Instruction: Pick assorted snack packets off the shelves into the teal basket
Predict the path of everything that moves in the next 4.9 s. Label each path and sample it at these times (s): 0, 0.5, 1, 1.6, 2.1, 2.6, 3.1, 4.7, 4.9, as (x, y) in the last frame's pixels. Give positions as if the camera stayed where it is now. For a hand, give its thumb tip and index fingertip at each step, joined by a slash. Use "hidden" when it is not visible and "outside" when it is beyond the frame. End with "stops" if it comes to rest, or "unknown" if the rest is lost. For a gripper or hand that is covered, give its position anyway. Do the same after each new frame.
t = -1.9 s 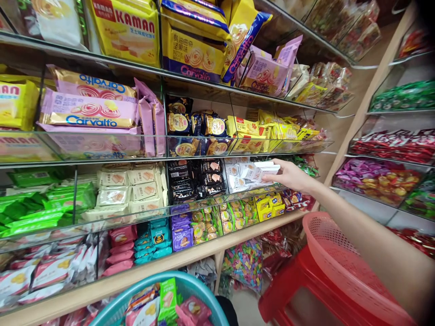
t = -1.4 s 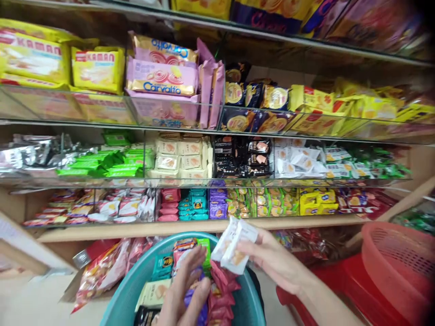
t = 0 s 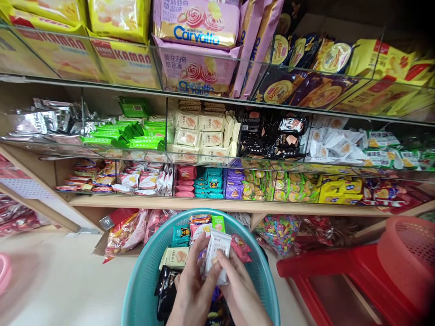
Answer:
bunch of white snack packets: (217, 254) (213, 276) (209, 282) (207, 280) (229, 275) (257, 306) (241, 311) hidden (240, 313)
left hand: (218, 261)/(205, 235) (208, 262)/(206, 234) (206, 265)/(206, 248) (202, 270)/(202, 250) (228, 272)/(221, 252) (214, 275)/(210, 254) (212, 276)/(208, 254) (212, 281)/(209, 259) (216, 281)/(214, 263)
right hand: (220, 252)/(216, 236) (217, 265)/(209, 253) (209, 270)/(204, 260) (208, 291)/(206, 265) (227, 286)/(226, 266) (268, 320)/(261, 306) outside/(246, 310) (236, 310)/(229, 307) outside/(241, 306)

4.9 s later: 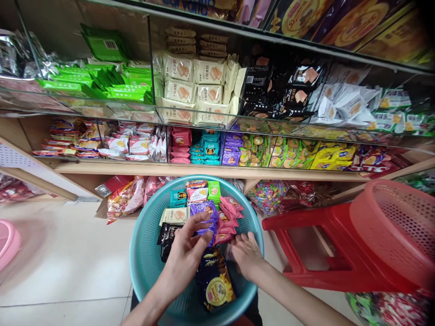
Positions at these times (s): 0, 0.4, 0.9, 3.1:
bunch of white snack packets: (230, 254) (242, 245) (201, 273) hidden
left hand: (212, 230)/(210, 217) (220, 260)/(224, 220) (204, 288)/(211, 264) (176, 303)/(190, 267)
right hand: (237, 264)/(232, 249) (248, 265)/(245, 251) (219, 282)/(198, 271) (287, 256)/(271, 240)

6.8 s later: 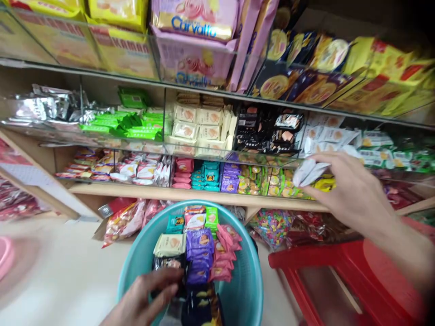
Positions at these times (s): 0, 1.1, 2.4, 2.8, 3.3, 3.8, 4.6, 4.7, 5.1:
bunch of white snack packets: (309, 172) (180, 272) (171, 315) (171, 323) (171, 325) outside (171, 320) (171, 318) (171, 309)
right hand: (302, 179)/(304, 158) (184, 293)/(174, 270) outside/(161, 315) outside outside (180, 324)/(164, 322) (178, 297)/(165, 306) (180, 297)/(171, 304) outside/(173, 325)

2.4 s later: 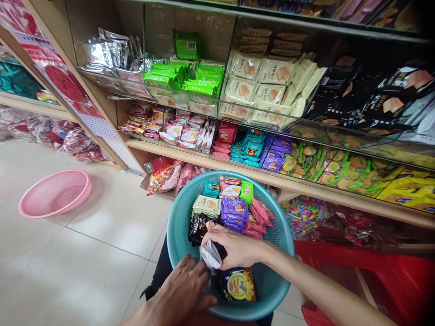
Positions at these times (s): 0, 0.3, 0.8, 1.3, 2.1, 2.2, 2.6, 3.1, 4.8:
bunch of white snack packets: (211, 255) (210, 261) (208, 263) (207, 262) (208, 259) (208, 258) (206, 252) (204, 251) (213, 267)
left hand: (215, 302)/(212, 282) (214, 304)/(213, 282) (197, 263)/(203, 251) (198, 262)/(217, 258) (198, 258)/(200, 257) (199, 256)/(203, 254) (201, 253)/(203, 250) (199, 251)/(201, 250) (213, 267)/(221, 262)
right hand: (218, 269)/(203, 253) (216, 267)/(203, 261) (211, 265)/(201, 262) (215, 264)/(201, 259) (216, 245)/(204, 248) (217, 245)/(209, 248) (209, 269)/(206, 263) (207, 269)/(205, 262) (231, 265)/(225, 265)

